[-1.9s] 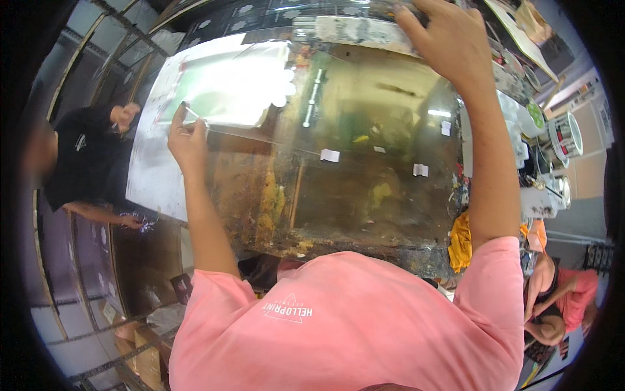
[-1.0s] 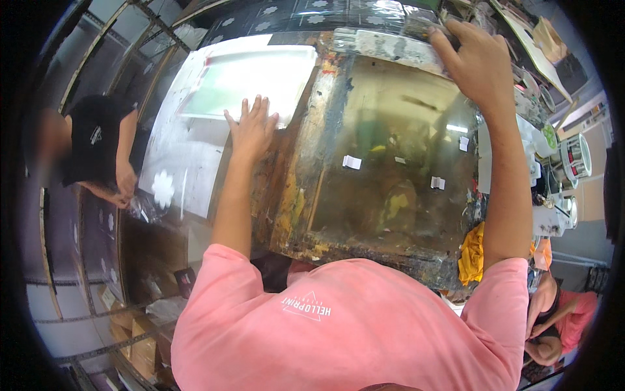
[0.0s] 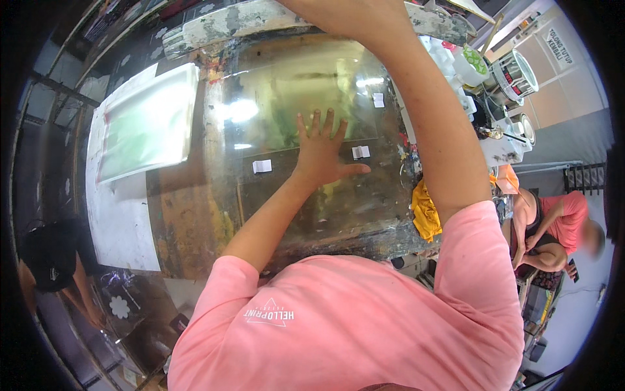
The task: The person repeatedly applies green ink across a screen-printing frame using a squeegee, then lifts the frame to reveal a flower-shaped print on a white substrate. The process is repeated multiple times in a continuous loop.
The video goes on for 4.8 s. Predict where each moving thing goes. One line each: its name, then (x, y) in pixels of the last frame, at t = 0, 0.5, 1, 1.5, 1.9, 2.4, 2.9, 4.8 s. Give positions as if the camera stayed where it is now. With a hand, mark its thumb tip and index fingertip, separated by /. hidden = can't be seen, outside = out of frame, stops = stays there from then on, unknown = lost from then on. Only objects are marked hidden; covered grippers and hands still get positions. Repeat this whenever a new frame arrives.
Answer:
screen-printing frame: (288, 14) (292, 20) (305, 83) (311, 97) (308, 94) (309, 95) (309, 80) (289, 23)
squeegee: hidden hidden (296, 101) (307, 145) (291, 64) (300, 98) (300, 86) outside
clear plastic sheet: (301, 100) (299, 106) (295, 158) (295, 158) (295, 158) (295, 158) (295, 158) (118, 164)
left hand: (365, 171)/(344, 118) (371, 175)/(348, 124) (266, 143)/(233, 117) (283, 183)/(247, 159) (282, 184)/(245, 155) (281, 179)/(241, 150) (252, 126)/(208, 107) (128, 173)/(109, 167)
right hand: outside outside (295, 107)/(310, 76) (309, 156)/(314, 140) (288, 69)/(302, 62) (299, 108)/(311, 96) (302, 88)/(321, 74) outside

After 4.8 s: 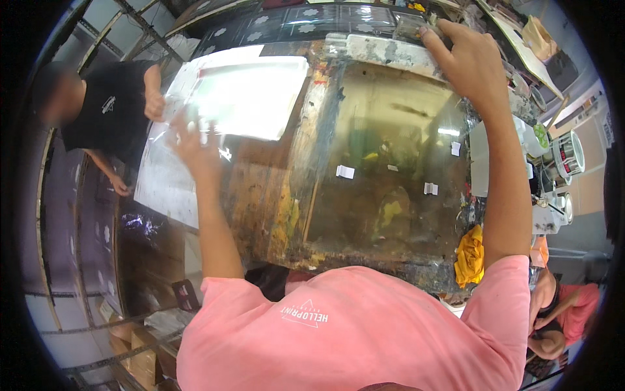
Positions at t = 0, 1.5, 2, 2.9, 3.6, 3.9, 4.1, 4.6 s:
screen-printing frame: (415, 57) (421, 53) (418, 57) (413, 97) (403, 124) (401, 121) (400, 121) (408, 123)
squeegee: (418, 26) hidden hidden (410, 88) (389, 136) (390, 87) (390, 81) (394, 163)
clear plastic sheet: (223, 109) (167, 218) hidden hidden hidden hidden hidden hidden
clear plastic sheet: hidden (395, 128) (393, 131) (393, 149) hidden hidden hidden hidden
left hand: (212, 126)/(195, 113) (433, 208)/(427, 157) (431, 206)/(424, 158) (358, 120)/(332, 95) (355, 192)/(331, 152) (354, 190)/(330, 149) (356, 190)/(328, 146) (357, 176)/(330, 139)
right hand: (424, 30)/(439, 27) (426, 17)/(443, 32) (425, 18)/(443, 34) (412, 89)/(430, 73) (388, 146)/(396, 136) (387, 90)/(397, 88) (387, 85)/(396, 81) (390, 165)/(404, 155)

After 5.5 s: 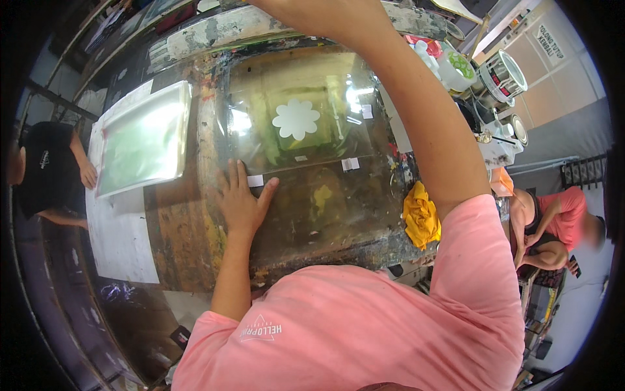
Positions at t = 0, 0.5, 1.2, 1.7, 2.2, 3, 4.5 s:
screen-printing frame: (278, 23) (268, 29) (262, 29) (257, 35) (285, 27) (254, 33) (266, 41)
squeegee: (272, 70) (253, 2) outside (281, 2) (276, 2) (268, 1) hidden
clear plastic sheet: (296, 119) (274, 109) (138, 163) (89, 244) (89, 244) hidden hidden
clear plastic sheet: hidden hidden hidden (141, 147) (135, 153) (274, 129) (292, 121)
left hand: (272, 181)/(237, 160) (207, 136)/(183, 117) (106, 186)/(88, 188) (174, 161)/(165, 149) (169, 133)/(172, 137) (328, 174)/(300, 131) (352, 196)/(331, 151)
right hand: outside outside outside (287, 3)/outside outside outside (262, 2)/(292, 5)

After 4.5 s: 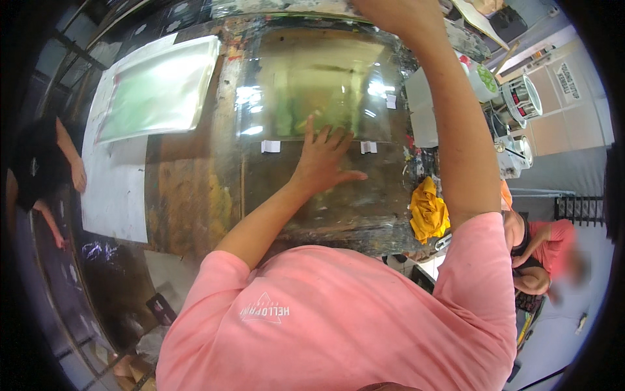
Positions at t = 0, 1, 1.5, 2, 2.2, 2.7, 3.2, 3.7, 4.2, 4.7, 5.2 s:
screen-printing frame: (327, 8) (325, 85) (329, 85) (326, 84) (324, 83) (331, 82) (345, 22) (355, 13) (351, 10) (352, 57) (328, 88)
squeegee: hidden (327, 99) (317, 135) (314, 44) (314, 51) (322, 121) outside outside outside (315, 41) (320, 133)
left hand: (364, 179)/(351, 132) (290, 155)/(255, 121) (288, 167)/(255, 131) (287, 167)/(252, 128) (288, 164)/(250, 125) (284, 142)/(245, 111) (296, 149)/(256, 116) (297, 149)/(257, 126) (283, 140)/(243, 115) (240, 82)/(215, 59) (283, 163)/(252, 135)
right hand: outside (333, 109)/(336, 99) (323, 147)/(326, 131) (313, 49)/(324, 45) (312, 56)/(322, 50) (326, 123)/(339, 108) outside outside outside (317, 45)/(341, 22) (324, 141)/(330, 131)

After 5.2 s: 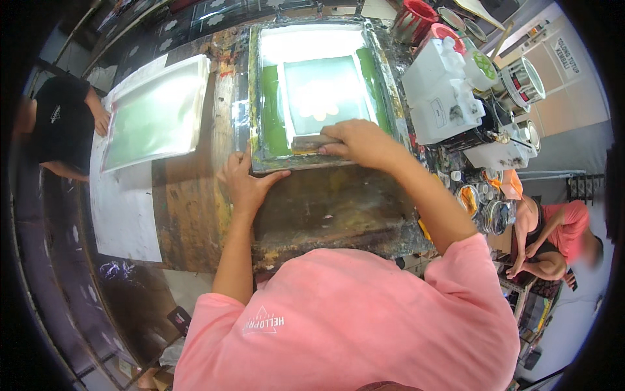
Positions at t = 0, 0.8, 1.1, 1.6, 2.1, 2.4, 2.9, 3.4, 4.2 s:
screen-printing frame: (322, 94) (322, 90) (321, 89) (324, 90) (331, 55) (329, 14) (325, 8) (299, 10) (305, 16)
squeegee: (318, 142) (307, 51) (304, 52) (319, 134) (307, 29) outside outside outside outside
clear plastic sheet: (320, 105) (320, 105) (320, 105) (320, 105) (320, 105) (316, 101) (303, 88) (153, 120) (89, 188)
left hand: (286, 174)/(252, 149) (290, 179)/(249, 142) (287, 175)/(246, 142) (283, 167)/(245, 140) (268, 121)/(221, 91) (291, 163)/(251, 141) (233, 110)/(208, 95) (112, 162)/(98, 156) (176, 135)/(170, 126)
right hand: (323, 149)/(328, 138) (305, 57)/(312, 49) (304, 57)/(312, 49) (320, 137)/(330, 122) (311, 30)/(335, 21) outside outside outside outside

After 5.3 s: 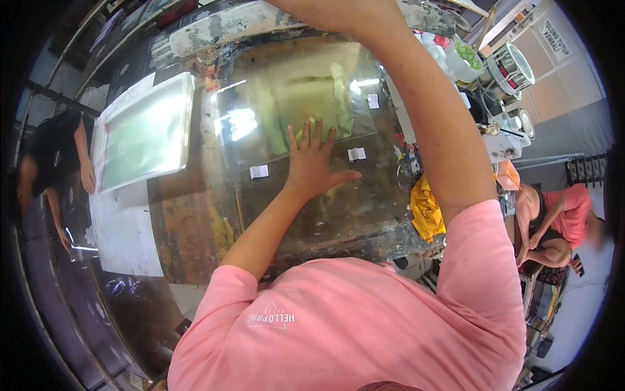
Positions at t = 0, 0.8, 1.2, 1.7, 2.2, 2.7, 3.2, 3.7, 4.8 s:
screen-printing frame: (278, 18) (280, 32) (281, 60) (302, 99) (301, 99) (302, 97) (303, 98) (293, 44) (270, 25)
squeegee: hidden hidden (282, 30) (308, 155) (288, 78) (287, 68) (300, 140) (259, 14) outside
clear plastic sheet: (298, 109) (300, 114) (299, 112) (299, 112) (299, 112) (299, 112) (299, 112) (299, 112) (142, 139)
left hand: (356, 176)/(330, 127) (359, 183)/(341, 138) (253, 119)/(229, 102) (280, 183)/(243, 157) (281, 189)/(241, 155) (281, 184)/(237, 152) (271, 167)/(232, 142) (282, 169)/(233, 143) (110, 187)/(93, 179)
right hand: outside outside (283, 38)/(310, 21) (308, 167)/(314, 152) (290, 90)/(296, 79) (287, 76)/(296, 66) (304, 146)/(315, 130) (269, 12)/(302, 7) outside

